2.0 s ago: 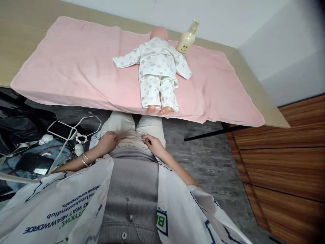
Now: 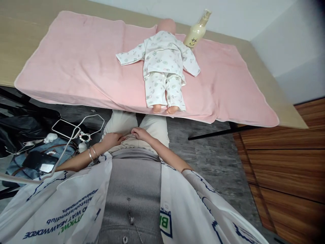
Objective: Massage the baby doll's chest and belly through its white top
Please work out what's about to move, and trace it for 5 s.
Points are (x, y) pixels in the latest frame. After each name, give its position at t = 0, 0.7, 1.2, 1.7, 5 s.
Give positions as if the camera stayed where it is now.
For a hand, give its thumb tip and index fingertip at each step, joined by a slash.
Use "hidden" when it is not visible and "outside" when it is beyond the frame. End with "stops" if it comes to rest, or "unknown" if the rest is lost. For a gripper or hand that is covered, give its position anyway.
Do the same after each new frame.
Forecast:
left hand: (125, 137)/(120, 141) (117, 137)/(113, 144) (115, 131)/(115, 132) (108, 129)/(110, 131) unknown
right hand: (133, 134)/(131, 136) (137, 131)/(133, 132) stops

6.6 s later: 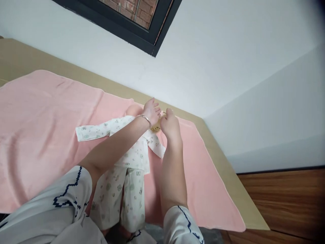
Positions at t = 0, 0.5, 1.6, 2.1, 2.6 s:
left hand: (154, 98)/(159, 103) (145, 104)/(150, 110) unknown
right hand: (164, 117)/(163, 110) (152, 120)/(161, 111) (128, 137)/(155, 108) unknown

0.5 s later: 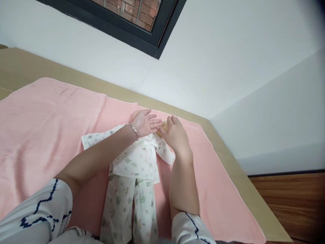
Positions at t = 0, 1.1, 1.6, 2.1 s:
right hand: (161, 126)/(169, 117) (140, 151)/(169, 119) unknown

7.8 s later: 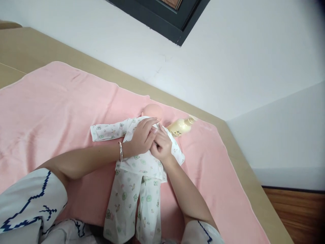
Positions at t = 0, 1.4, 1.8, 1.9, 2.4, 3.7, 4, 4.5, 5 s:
left hand: (155, 130)/(161, 122) (158, 139)/(167, 136) (154, 133)/(159, 126) (151, 132)/(153, 121) (151, 132)/(152, 127) (148, 131)/(149, 120) (148, 130)/(149, 120) (148, 130)/(148, 120) (149, 129)/(151, 122)
right hand: (151, 138)/(142, 133) (150, 136)/(149, 127) (157, 133)/(152, 124) (160, 131)/(156, 123) (156, 133)/(156, 124) (154, 129)/(156, 121) (154, 129)/(157, 121) (154, 129)/(156, 121) (154, 133)/(153, 126)

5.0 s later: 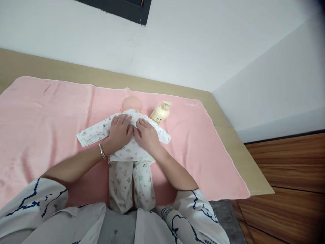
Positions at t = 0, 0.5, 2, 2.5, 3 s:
left hand: (131, 125)/(132, 117) (129, 117)/(130, 108) (128, 120)/(125, 110) (144, 100)/(152, 100) (147, 96)/(155, 97)
right hand: (135, 128)/(134, 121) (133, 118)/(135, 110) (133, 123)/(134, 113) (159, 110)/(162, 96) (161, 107)/(159, 99)

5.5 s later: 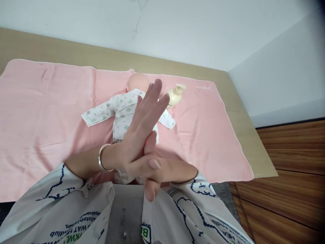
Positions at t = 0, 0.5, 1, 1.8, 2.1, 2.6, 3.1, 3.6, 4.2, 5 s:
left hand: (134, 110)/(163, 97) (186, 149)/(185, 131) (147, 118)/(148, 94) (132, 100)/(136, 93) (130, 101)/(133, 94) (128, 102)/(130, 95) (126, 103)/(129, 97) (132, 104)/(131, 94) (134, 105)/(138, 99) (133, 103)/(133, 95)

